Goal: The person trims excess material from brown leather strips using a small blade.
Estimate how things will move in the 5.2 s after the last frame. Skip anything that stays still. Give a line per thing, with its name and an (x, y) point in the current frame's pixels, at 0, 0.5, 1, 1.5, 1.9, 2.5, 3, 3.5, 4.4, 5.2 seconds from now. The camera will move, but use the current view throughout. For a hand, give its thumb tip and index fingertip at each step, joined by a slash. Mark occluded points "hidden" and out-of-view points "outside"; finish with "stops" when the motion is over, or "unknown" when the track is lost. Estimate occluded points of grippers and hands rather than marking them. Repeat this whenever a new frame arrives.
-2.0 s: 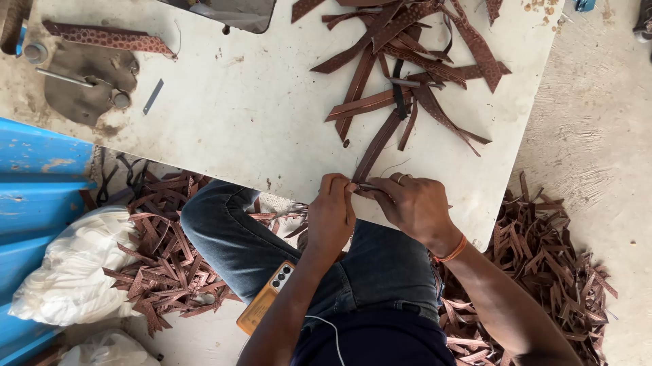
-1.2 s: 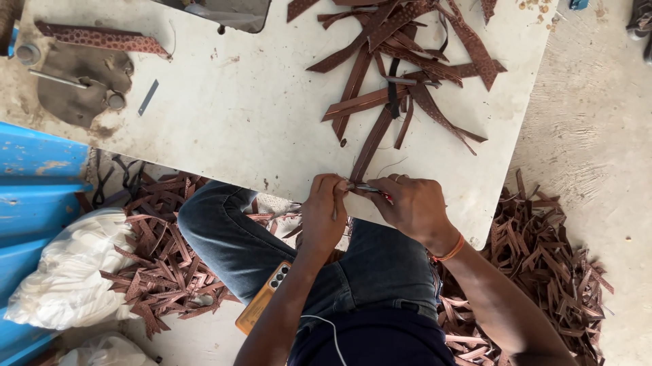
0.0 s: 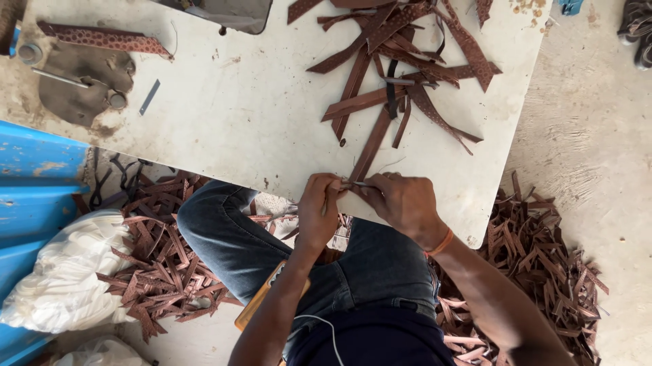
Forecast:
small red-handled thread snips: (364, 185) (373, 190) (368, 192) (369, 191) (363, 186) (363, 187) (364, 187) (370, 204) (404, 226) (451, 138)
brown V-shaped leather strap: (361, 171) (363, 171) (362, 174) (358, 173) (356, 172) (357, 172) (356, 174) (340, 179) (246, 208) hidden
brown V-shaped leather strap: (457, 72) (457, 72) (457, 72) (457, 72) (457, 72) (457, 72) (457, 72) (457, 72) (457, 72) (437, 94)
brown V-shaped leather strap: (413, 90) (413, 90) (413, 90) (413, 90) (413, 90) (413, 90) (413, 90) (413, 90) (413, 90) (422, 105)
left hand: (336, 183)/(340, 181) (353, 188)/(351, 182) (347, 187)/(345, 184) (339, 184)/(338, 187) (341, 186)/(340, 188) (342, 186)/(340, 188) (337, 184)/(337, 185) (309, 194)/(311, 188) (251, 217)/(262, 213) (327, 222)/(327, 213)
right hand: (364, 191)/(370, 188) (371, 195)/(371, 186) (367, 196)/(371, 189) (365, 194)/(370, 187) (363, 192)/(368, 184) (363, 194)/(366, 183) (366, 192)/(370, 186) (372, 213)/(369, 194) (390, 242)/(389, 221) (447, 133)/(450, 125)

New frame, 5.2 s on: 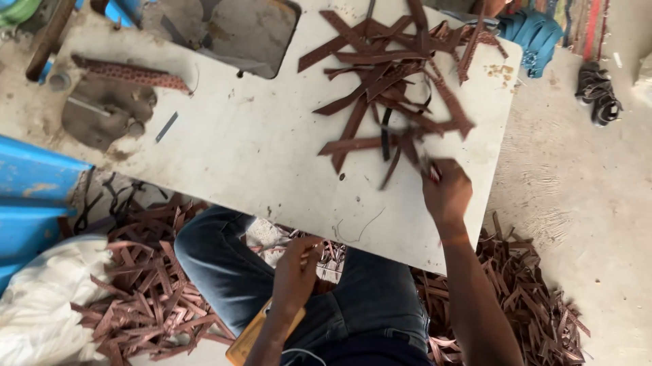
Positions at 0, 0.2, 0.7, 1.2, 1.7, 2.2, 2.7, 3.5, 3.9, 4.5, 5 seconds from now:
small red-handled thread snips: (431, 171) (430, 198) (399, 239) (408, 169) (387, 228) (383, 230) (386, 229) (392, 224) (380, 223) (384, 226) (386, 234)
brown V-shaped leather strap: (418, 132) (404, 157) (354, 197) (323, 214) (356, 220) (350, 219) (368, 219) (348, 210) (346, 207) (351, 215) (352, 212)
brown V-shaped leather strap: (404, 141) (396, 168) (414, 127) stops
thin black strip: (385, 134) (381, 150) (386, 155) (318, 148) stops
left hand: (320, 249)/(319, 240) (334, 248)/(334, 241) (379, 223)/(381, 216) (328, 238)/(313, 208) (356, 243)/(337, 221) (328, 245)/(340, 217) (353, 209)/(359, 211) (337, 229)/(352, 213) (338, 228)/(347, 213) (356, 222)/(352, 215) (355, 217)/(352, 215)
right hand: (428, 167)/(430, 159) (426, 191)/(428, 186) (399, 242)/(387, 226) (391, 169)/(391, 157) (372, 233)/(363, 220) (376, 238)/(366, 220) (375, 226)/(382, 207) (381, 223)/(389, 214) (364, 221)/(365, 222) (366, 229)/(365, 224) (373, 239)/(383, 213)

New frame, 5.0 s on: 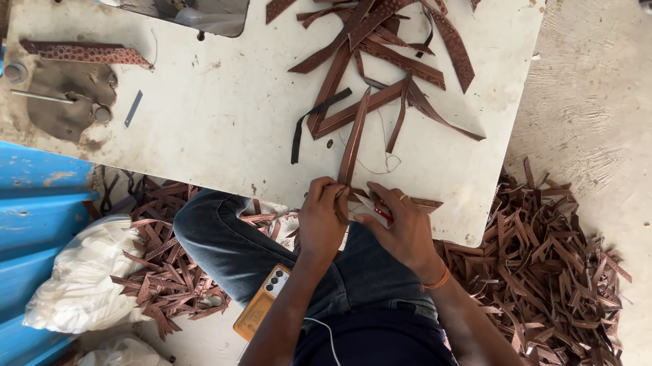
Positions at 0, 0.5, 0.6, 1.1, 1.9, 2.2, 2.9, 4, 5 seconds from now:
small red-handled thread snips: (378, 208) (361, 193) (359, 191) (356, 192) (356, 195) (352, 191) (352, 187) (360, 190) (351, 187)
left hand: (345, 190)/(342, 188) (345, 193)/(339, 192) (346, 193)/(339, 193) (352, 203)/(344, 200) (344, 193)/(336, 197) (338, 192)/(332, 194) (343, 192)/(337, 194) (332, 190)/(326, 193) (328, 194)/(324, 193)
right hand: (363, 214)/(373, 184) (364, 195)/(360, 182) (363, 193)/(359, 180) (361, 196)/(359, 186) (360, 198)/(359, 187) (363, 196)/(358, 183) (355, 192)/(353, 181) (358, 194)/(366, 183) (349, 194)/(354, 179)

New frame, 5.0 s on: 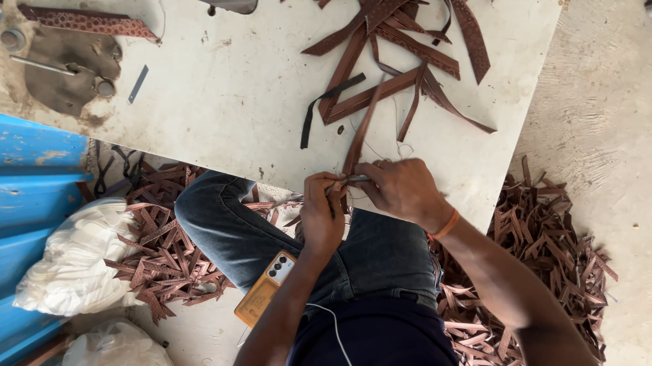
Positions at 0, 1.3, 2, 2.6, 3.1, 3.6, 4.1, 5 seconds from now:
small red-handled thread snips: (360, 179) hidden (393, 194) (388, 194) (376, 189) (373, 187) (389, 181) (374, 173)
brown V-shaped leather strap: (349, 169) (156, 332) hidden hidden hidden hidden hidden hidden
brown V-shaped leather strap: (421, 72) (421, 72) (337, 199) (338, 192) (348, 176) (356, 164) (362, 162) (365, 159)
left hand: (336, 185)/(332, 184) (330, 236)/(319, 210) (341, 202)/(357, 196) (328, 195)/(324, 191) (337, 187)/(333, 178) (361, 183)/(355, 163) (352, 166)/(354, 159) (356, 168)/(355, 165)
right hand: (357, 186)/(363, 172) (280, 266)/(283, 255) (377, 184)/(369, 173) (366, 196)/(369, 191) (373, 190)/(372, 182) (365, 193)/(362, 178) (371, 192)/(384, 162) (383, 178)/(378, 169)

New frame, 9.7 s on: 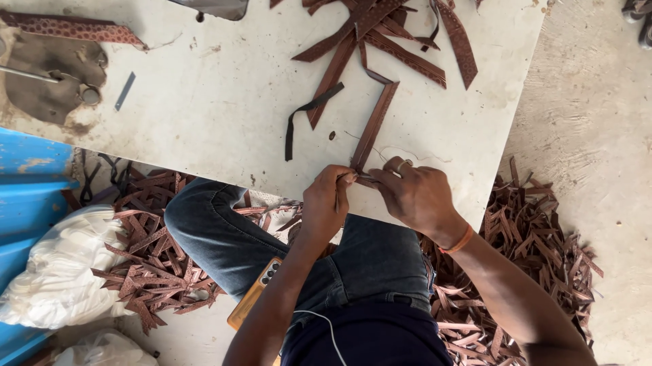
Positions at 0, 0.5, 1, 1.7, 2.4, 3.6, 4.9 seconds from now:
small red-handled thread snips: (368, 178) (373, 182) (369, 183) (352, 181) (350, 181) (353, 179) hidden
brown V-shaped leather strap: (358, 166) (357, 169) (351, 171) (343, 171) (339, 170) (339, 169) (220, 302)
left hand: (346, 176)/(347, 172) (343, 172)/(347, 173) (344, 180)/(344, 177) (333, 182)/(329, 178) (329, 180)/(324, 178) (318, 178)/(316, 176) (302, 227)/(303, 220)
right hand: (375, 184)/(375, 176) (372, 189)/(373, 176) (374, 189)/(372, 179) (356, 186)/(356, 177) (355, 184)/(357, 177) (352, 182)/(356, 175) (263, 300)/(231, 283)

